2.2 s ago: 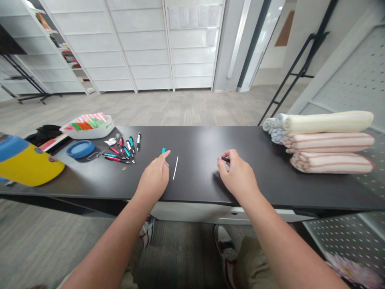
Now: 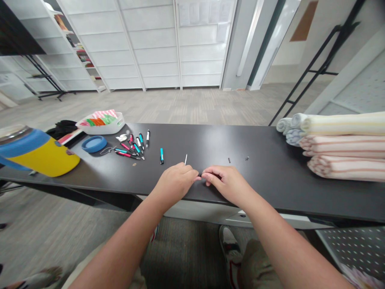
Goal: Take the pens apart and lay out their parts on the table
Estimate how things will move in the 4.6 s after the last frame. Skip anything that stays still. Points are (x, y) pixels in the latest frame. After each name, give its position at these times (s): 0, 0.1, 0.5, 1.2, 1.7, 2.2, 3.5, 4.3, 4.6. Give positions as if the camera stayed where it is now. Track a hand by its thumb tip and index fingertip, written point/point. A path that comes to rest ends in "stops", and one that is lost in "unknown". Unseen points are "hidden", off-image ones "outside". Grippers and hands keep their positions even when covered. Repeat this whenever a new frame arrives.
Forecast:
teal pen barrel: (162, 156) (162, 156) (161, 155) (170, 152) (170, 155) (166, 153) (169, 161) stops
left hand: (200, 179)/(193, 181) (200, 179)/(193, 182) (168, 153)/(163, 150) (169, 155)/(171, 149) (169, 156)/(175, 154) (169, 156)/(170, 147) (198, 176)/(197, 172) (200, 179)/(193, 180) (200, 179)/(192, 180)
right hand: (204, 176)/(202, 180) (204, 176)/(201, 180) (206, 170)/(205, 170) (205, 171)/(204, 172) (205, 172)/(203, 173) (205, 173)/(203, 173) (203, 174)/(201, 173) (204, 177)/(202, 178) (205, 176)/(202, 177)

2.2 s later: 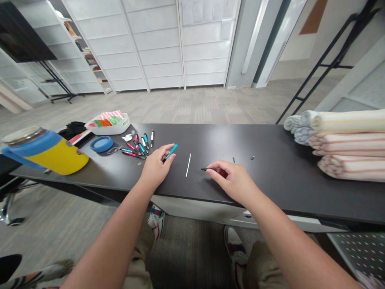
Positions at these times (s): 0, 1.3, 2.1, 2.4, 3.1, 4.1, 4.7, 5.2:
teal pen barrel: (170, 153) (173, 160) stops
thin black pen tube: (205, 169) (203, 170) (204, 174) (204, 174) (205, 173) (205, 175) (206, 176) (208, 177)
left hand: (173, 156)/(173, 147) (202, 175)/(201, 171) (204, 179)/(196, 179) (204, 178)/(196, 179) (204, 178)/(197, 179) (204, 180)/(200, 182) stops
right hand: (208, 172)/(207, 173) (207, 174)/(205, 172) (208, 176)/(206, 177) (209, 176)/(206, 177) (210, 175)/(207, 175) (206, 179)/(205, 180) (209, 179)/(208, 179) (212, 180)/(211, 179)

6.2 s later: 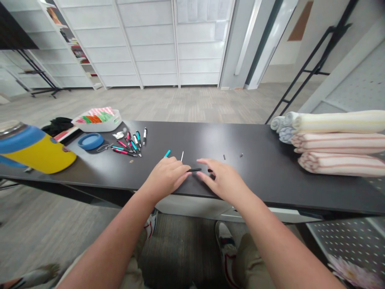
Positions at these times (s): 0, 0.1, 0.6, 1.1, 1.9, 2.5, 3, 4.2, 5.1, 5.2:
teal pen barrel: (167, 154) (167, 154) (167, 154) (167, 154) (167, 154) (167, 154) hidden (175, 152) (166, 151) (166, 151)
white ink refill: (182, 157) (182, 157) (182, 157) (182, 157) (189, 164) (195, 161) (195, 161) (195, 161) (191, 160) (191, 160)
thin black pen tube: (194, 170) (195, 171) (199, 162) stops
black pen grip sleeve: (211, 171) (209, 174) (210, 166) (211, 160) (208, 161) (202, 161) (202, 161) (201, 163) (204, 165) (205, 165)
left hand: (188, 174)/(188, 171) (189, 175)/(190, 171) (185, 168)/(187, 164) (184, 168)/(186, 166) (188, 171)/(194, 168) (191, 168)/(199, 166) (172, 159)/(176, 156) (190, 173)/(196, 169) (167, 158)/(169, 159) (167, 159)/(168, 159)
right hand: (200, 173)/(199, 165) (197, 175)/(196, 174) (200, 166)/(205, 170) (216, 162)/(209, 158) (207, 163)/(208, 160) (228, 158)/(224, 155) (241, 154)/(240, 149) (207, 167)/(200, 161) (207, 166)/(203, 163) (207, 166)/(203, 162)

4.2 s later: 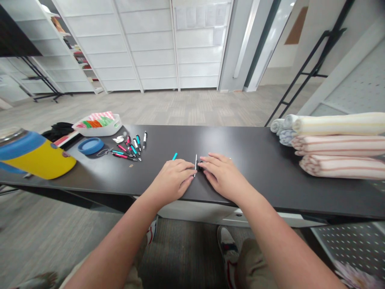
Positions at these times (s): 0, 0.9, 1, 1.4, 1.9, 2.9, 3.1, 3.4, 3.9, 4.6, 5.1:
teal pen barrel: (175, 157) (166, 156) (166, 156) (164, 161) stops
white ink refill: (196, 165) (191, 164) (191, 164) (191, 164) (180, 162) hidden hidden hidden (180, 164) stops
black pen grip sleeve: (202, 167) (205, 169) (205, 169) (207, 170) (210, 166) stops
left hand: (190, 178)/(196, 173) (168, 163)/(169, 163) (167, 163)/(168, 163) (190, 168)/(185, 170) (180, 167)/(177, 172) (199, 173)/(198, 162) (199, 172)/(199, 163) (196, 172)/(196, 163) (209, 175)/(212, 166) (206, 170)/(210, 166) (131, 157)/(136, 152)
right hand: (208, 171)/(200, 165) (207, 170)/(204, 167) (208, 170)/(204, 166) (205, 171)/(200, 167) (209, 170)/(206, 163) (230, 161)/(228, 156) (232, 161)/(230, 161) (237, 161)/(235, 163) (230, 161)/(226, 157) (222, 170)/(218, 168) (224, 164)/(222, 163)

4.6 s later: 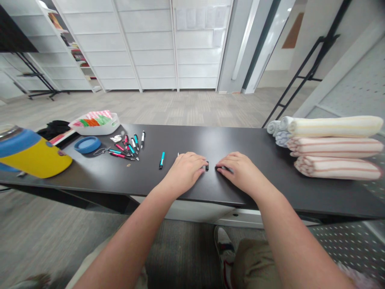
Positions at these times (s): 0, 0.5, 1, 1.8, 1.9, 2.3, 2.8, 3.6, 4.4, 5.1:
teal and black pen: (115, 152) hidden hidden hidden hidden hidden hidden (121, 158) (123, 151) (193, 177)
white and black pen: (143, 139) (143, 139) (143, 139) (143, 139) (143, 139) (142, 138) (146, 138) (151, 139) stops
left hand: (203, 170)/(207, 166) (128, 156)/(133, 152) (117, 162)/(127, 155) (128, 162)/(134, 159) (129, 161)/(135, 158) (150, 151)/(149, 145) (148, 152)/(149, 150) (119, 159)/(124, 156) (123, 145)/(121, 140) (192, 183)/(197, 175)
right hand: (219, 170)/(215, 169) (221, 164)/(219, 163) (219, 165)/(218, 164) (219, 166)/(218, 166) (218, 166)/(217, 166) (216, 167)/(216, 167) (216, 167)/(216, 166) (216, 167)/(216, 167) (215, 167)/(214, 167) (201, 173)/(210, 185)

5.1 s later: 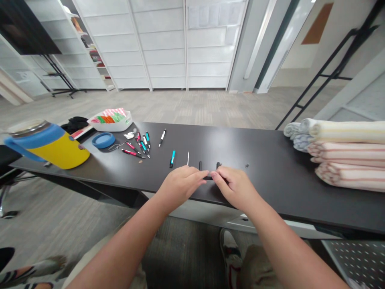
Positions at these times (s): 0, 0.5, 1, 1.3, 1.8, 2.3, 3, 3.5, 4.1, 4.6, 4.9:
teal and black pen: (206, 177) (198, 170) (198, 169) (200, 171) (202, 175) stops
small metal pen tip: hidden hidden hidden hidden hidden hidden hidden hidden (234, 163) (251, 167) (250, 166)
left hand: (204, 182)/(208, 175) (197, 169)/(194, 163) (197, 171)/(194, 163) (200, 177)/(199, 168) (198, 178)/(200, 172) (202, 180)/(201, 178) stops
right hand: (213, 174)/(222, 186) (212, 174)/(218, 182) (215, 170)/(219, 178) (214, 172)/(220, 181) (211, 172)/(222, 184) (213, 173)/(217, 183) (216, 178)/(215, 180) (216, 179)/(212, 179) (237, 167)/(234, 167) (255, 171)/(253, 168) (253, 170)/(252, 166)

